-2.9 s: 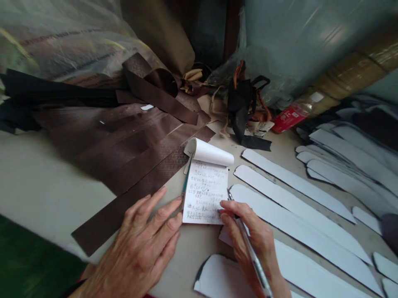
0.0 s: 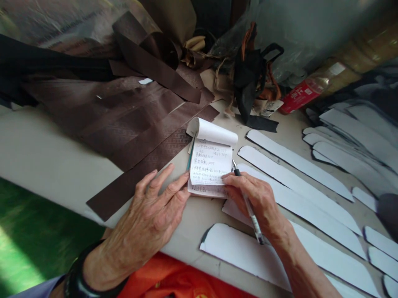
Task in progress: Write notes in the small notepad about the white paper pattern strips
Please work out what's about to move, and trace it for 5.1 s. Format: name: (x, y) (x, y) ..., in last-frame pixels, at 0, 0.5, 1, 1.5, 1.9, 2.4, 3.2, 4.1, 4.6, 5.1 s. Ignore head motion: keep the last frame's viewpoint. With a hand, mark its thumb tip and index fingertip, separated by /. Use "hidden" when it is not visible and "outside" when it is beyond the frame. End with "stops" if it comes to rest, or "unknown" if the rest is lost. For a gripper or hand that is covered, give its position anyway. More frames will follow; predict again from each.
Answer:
clear ballpoint pen with black grip: (248, 204) (250, 193) (249, 188) (253, 187) (254, 189) (254, 189) (253, 188) (247, 196) (245, 121) (299, 238)
right hand: (228, 187)/(223, 187) (226, 176)/(227, 179) (227, 172)/(230, 174) (227, 170)/(232, 173) (227, 170)/(233, 172) (228, 170)/(233, 173) (228, 173)/(231, 175) (231, 173)/(229, 174) (236, 110)/(235, 106) (282, 200)/(253, 181)

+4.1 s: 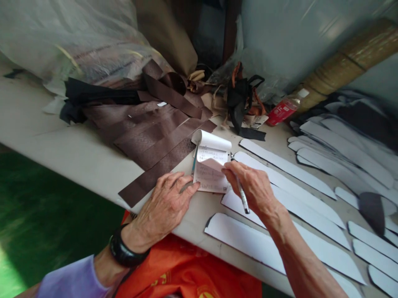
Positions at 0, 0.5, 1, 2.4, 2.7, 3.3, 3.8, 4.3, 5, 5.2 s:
clear ballpoint pen with black grip: (240, 187) (236, 131) (268, 201) (228, 196) stops
small white notepad: (211, 163) (210, 161) (211, 160) (209, 156) stops
right hand: (227, 170)/(226, 172) (229, 124)/(228, 121) (258, 180)/(241, 172) (206, 185)/(205, 186) stops

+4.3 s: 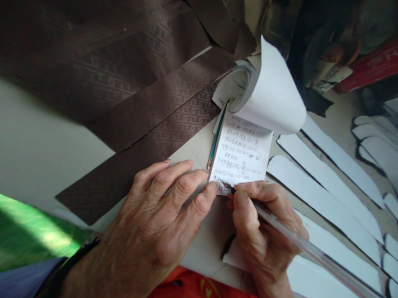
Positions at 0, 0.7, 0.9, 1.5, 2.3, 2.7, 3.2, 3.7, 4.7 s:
clear ballpoint pen with black grip: (297, 240) (300, 240) (297, 238) (296, 238) (296, 239) (297, 240) (297, 239) (296, 240) (309, 244)
right hand: (241, 191)/(239, 197) (243, 189)/(239, 196) (243, 189)/(239, 197) (243, 190)/(240, 199) (243, 191)/(241, 199) (244, 192)/(242, 202) (244, 191)/(242, 200) (243, 190)/(241, 203) (248, 192)/(249, 202)

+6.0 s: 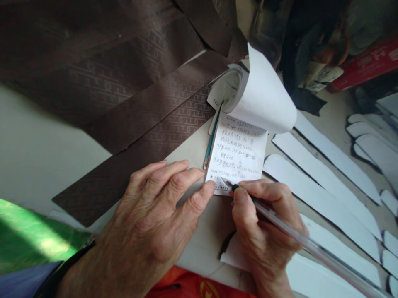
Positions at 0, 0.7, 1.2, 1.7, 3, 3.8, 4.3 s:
clear ballpoint pen with black grip: (296, 235) (293, 233) (293, 234) (292, 234) (311, 239) (301, 232) (297, 231)

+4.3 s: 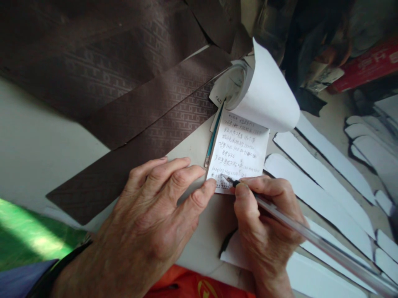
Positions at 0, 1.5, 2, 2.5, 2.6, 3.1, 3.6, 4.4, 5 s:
clear ballpoint pen with black grip: (300, 229) (323, 214) (322, 208) (277, 181) (275, 180) (267, 175) (277, 175) (267, 182) (281, 205)
small white notepad: (242, 130) (247, 137) (253, 137) (243, 128) (244, 130) (252, 131) (261, 133) (260, 138) (253, 144)
left hand: (198, 205)/(215, 186) (197, 202)/(225, 191) (198, 201)/(226, 184) (194, 187)/(215, 173) (192, 188)/(215, 171) (196, 187)/(212, 170) (203, 187)/(214, 170) (199, 194)/(217, 173) (197, 197)/(219, 183)
right hand: (245, 185)/(245, 195) (268, 179)/(271, 187) (266, 176)/(265, 183) (257, 177)/(262, 182) (255, 178)/(261, 182) (250, 175)/(249, 172) (254, 180)/(250, 179) (243, 175)/(240, 174) (251, 185)/(246, 193)

